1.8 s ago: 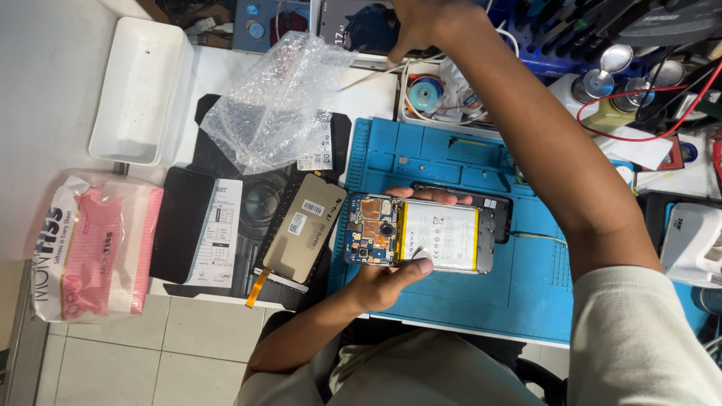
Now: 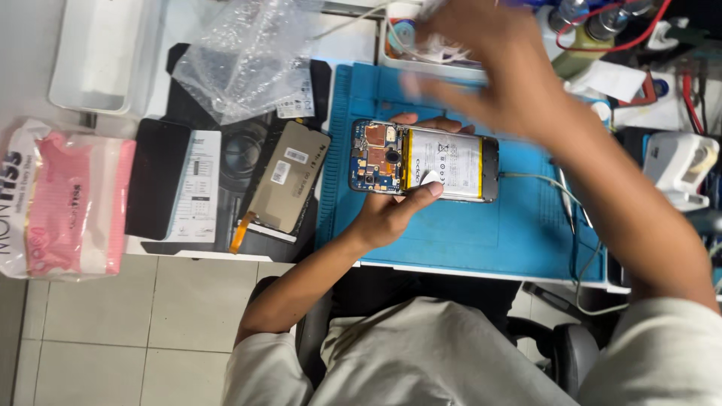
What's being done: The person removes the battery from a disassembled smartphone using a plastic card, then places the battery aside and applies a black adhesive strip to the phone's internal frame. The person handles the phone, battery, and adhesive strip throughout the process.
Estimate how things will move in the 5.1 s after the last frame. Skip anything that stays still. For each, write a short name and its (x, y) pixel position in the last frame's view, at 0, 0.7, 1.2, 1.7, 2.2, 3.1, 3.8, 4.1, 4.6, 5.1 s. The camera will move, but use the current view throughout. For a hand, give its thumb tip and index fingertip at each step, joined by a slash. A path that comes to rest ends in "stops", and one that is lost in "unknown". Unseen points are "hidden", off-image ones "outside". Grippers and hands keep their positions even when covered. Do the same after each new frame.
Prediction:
opened smartphone frame: (424, 162) (497, 201) (491, 210) (485, 207) (485, 208) (485, 209) (522, 238) (548, 255) (576, 264) (570, 258)
silver phone battery with yellow edges: (444, 164) (517, 203) (516, 213) (510, 210) (511, 211) (508, 213) (540, 245) (571, 265) (597, 274) (590, 268)
small plastic pry card: hidden (493, 239) (578, 209) (562, 199) (558, 203) (547, 194) (565, 218) (606, 236) (636, 247) (627, 244)
left hand: (437, 189)/(417, 124) (493, 251)/(498, 165) (509, 238)/(508, 179) (505, 238)/(507, 182) (507, 243)/(508, 180) (501, 240)/(497, 184) (536, 269)/(539, 207) (553, 283)/(582, 222) (587, 294)/(603, 232) (578, 286)/(593, 230)
right hand: (421, 91)/(428, 47) (504, 253)/(514, 240) (585, 215)/(606, 207) (566, 206)/(587, 199) (558, 218)/(574, 205) (557, 196)/(549, 188) (569, 233)/(579, 222) (614, 240)/(610, 232) (638, 257)/(653, 258) (634, 253)/(638, 245)

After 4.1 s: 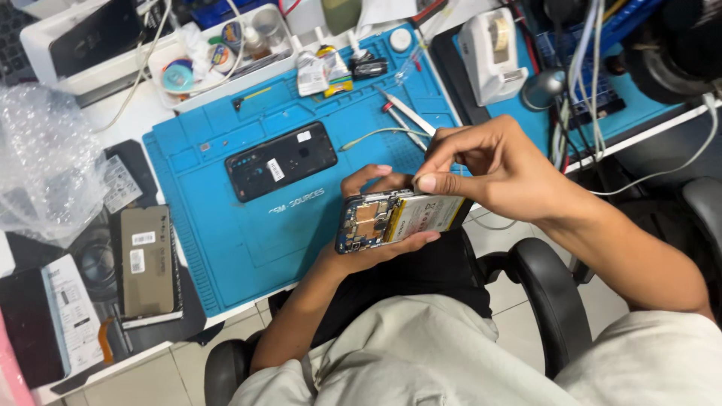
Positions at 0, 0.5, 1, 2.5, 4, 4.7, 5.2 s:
opened smartphone frame: (402, 219) (423, 216) (417, 213) (448, 212) (426, 262) (349, 242) (340, 233)
silver phone battery with yellow edges: (424, 217) (444, 215) (438, 212) (473, 215) (467, 262) (379, 233) (368, 221)
small plastic pry card: (416, 187) (438, 188) (437, 185) (520, 193) hidden (413, 198) (391, 182)
left hand: (430, 234)/(401, 180) (454, 232)/(421, 180) (444, 229)/(416, 181) (475, 233)/(448, 180) (472, 283)/(412, 240) (401, 242)/(338, 216) (389, 241)/(336, 211)
right hand: (423, 188)/(418, 182) (446, 194)/(454, 190) (446, 189)/(446, 180) (534, 196)/(534, 179) (536, 228)/(564, 195) (422, 174)/(421, 175) (402, 168)/(402, 164)

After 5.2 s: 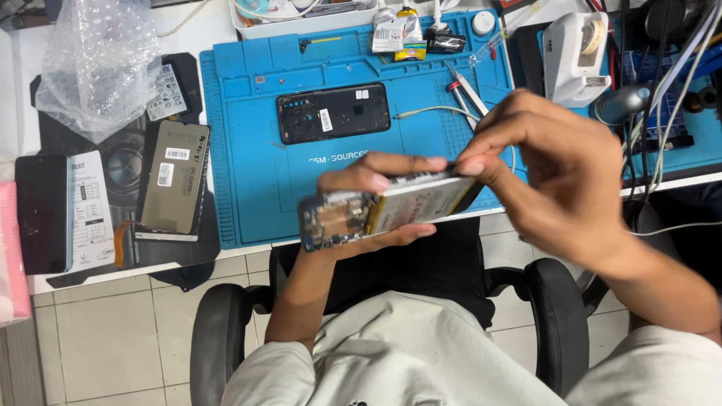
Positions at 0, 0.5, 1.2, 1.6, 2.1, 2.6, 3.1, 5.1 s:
opened smartphone frame: (388, 209) (386, 173) (380, 171) (375, 169) (370, 175) (363, 172) (361, 175) (271, 180)
silver phone battery with yellow edges: (420, 204) (415, 168) (408, 161) (399, 153) (391, 158) (389, 163) (388, 166) (280, 172)
small plastic pry card: (455, 170) (434, 186) (403, 216) (402, 212) (418, 196) (440, 196) (437, 199) hidden
left hand: (431, 230)/(394, 183) (427, 238)/(374, 143) (426, 216)/(363, 146) (419, 198)/(349, 139) (428, 197)/(347, 147) (409, 222)/(340, 144) (403, 235)/(338, 149) (303, 210)/(246, 157)
right hand: (470, 159)/(472, 154) (466, 187)/(461, 183) (419, 223)/(417, 208) (408, 227)/(410, 217) (439, 204)/(430, 195) (454, 204)/(449, 188) (453, 206)/(450, 190) outside

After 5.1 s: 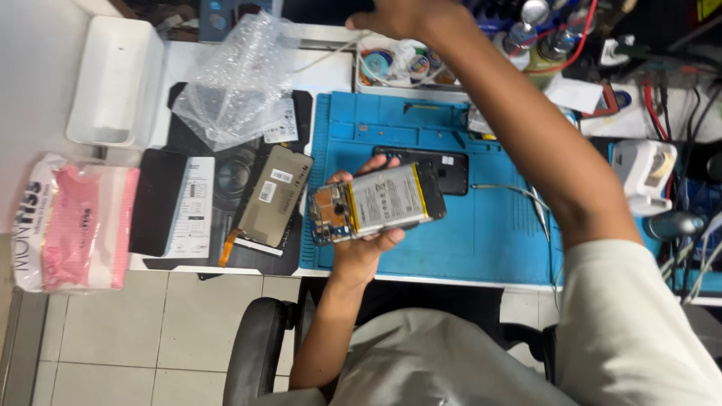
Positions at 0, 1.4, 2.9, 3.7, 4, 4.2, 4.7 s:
opened smartphone frame: (377, 203) (387, 211) (475, 222) (454, 204) (457, 207) (455, 209) (459, 199)
silver phone battery with yellow edges: (387, 198) (400, 208) (496, 220) (479, 195) stops
small plastic pry card: hidden hidden (507, 262) (491, 234) (489, 240) (487, 240) (514, 211)
left hand: (401, 235)/(358, 179) (415, 249)/(372, 178) (500, 277)/(471, 179) (491, 246)/(458, 179) (494, 247)/(459, 182) (491, 245)/(456, 181) (481, 233)/(472, 172)
right hand: (342, 28)/(359, 3) (478, 364)/(457, 357) (515, 277)/(520, 261) (483, 247)/(492, 238) (479, 250)/(492, 247) (476, 249)/(487, 244) (519, 209)/(527, 207)

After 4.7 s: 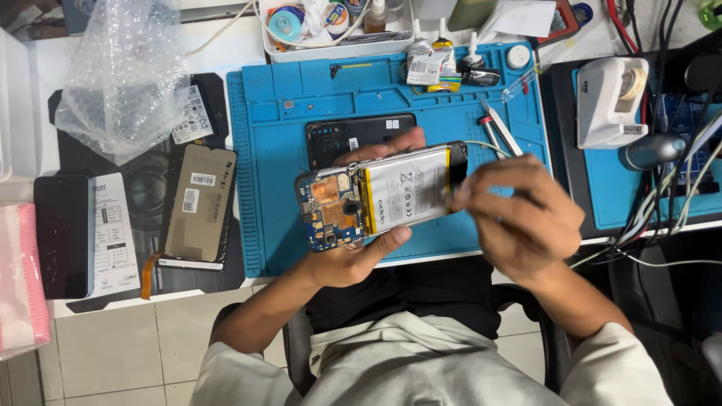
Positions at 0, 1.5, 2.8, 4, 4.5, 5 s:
opened smartphone frame: (381, 196) (385, 218) (383, 219) (389, 227) (378, 214) (380, 214)
silver phone battery with yellow edges: (407, 189) (414, 214) (416, 219) (423, 227) (407, 215) (409, 218)
small plastic pry card: (448, 197) (451, 193) (450, 196) (416, 208) (439, 192) (448, 193)
left hand: (413, 231)/(388, 163) (414, 247)/(402, 194) (400, 247)/(411, 189) (405, 253)/(397, 187) (398, 247)/(374, 182) (392, 246)/(372, 186)
right hand: (454, 192)/(460, 192) (455, 193)/(467, 193) (460, 202)/(469, 195) (426, 211)/(433, 205) (437, 192)/(454, 183) (457, 199)/(471, 197)

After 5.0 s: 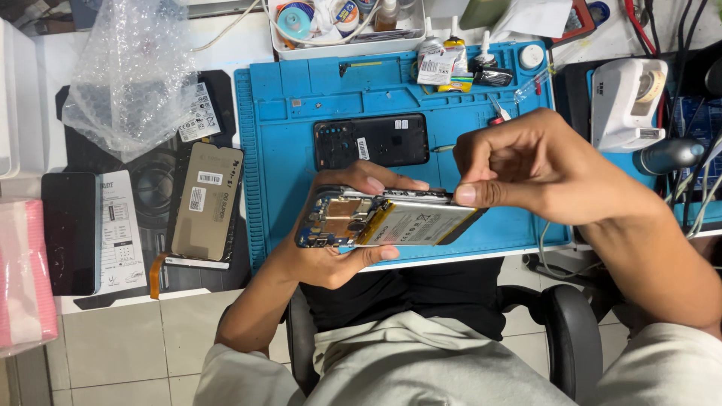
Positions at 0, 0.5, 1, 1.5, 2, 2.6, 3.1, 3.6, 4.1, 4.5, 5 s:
opened smartphone frame: (386, 219) (380, 217) (379, 209) (387, 217) (378, 213) (384, 198) (385, 192) (386, 202) (389, 213) (389, 208) (388, 207)
silver phone battery with yellow edges: (415, 223) (410, 221) (407, 215) (418, 224) (408, 222) (411, 200) (409, 190) (413, 199) (420, 218) stops
small plastic pry card: (455, 197) (459, 201) (445, 193) (419, 195) (411, 198) (436, 150) hidden hidden hidden hidden hidden
left hand: (398, 251)/(378, 191) (393, 250)/(370, 188) (396, 246)/(372, 178) (402, 250)/(387, 183) (397, 247)/(377, 182) (399, 237)/(374, 174) (402, 225)/(364, 168) (403, 233)/(376, 174) (408, 245)/(390, 186) (408, 248)/(389, 178) (411, 248)/(389, 175)
right hand: (465, 203)/(479, 201) (466, 203)/(484, 202) (448, 197)/(463, 192) (426, 198)/(439, 199) (419, 202)/(436, 194) (444, 152)/(448, 147) (446, 189)/(456, 156) (444, 201)/(461, 169) (455, 219)/(466, 195) (456, 220)/(466, 199) (447, 222)/(458, 195)

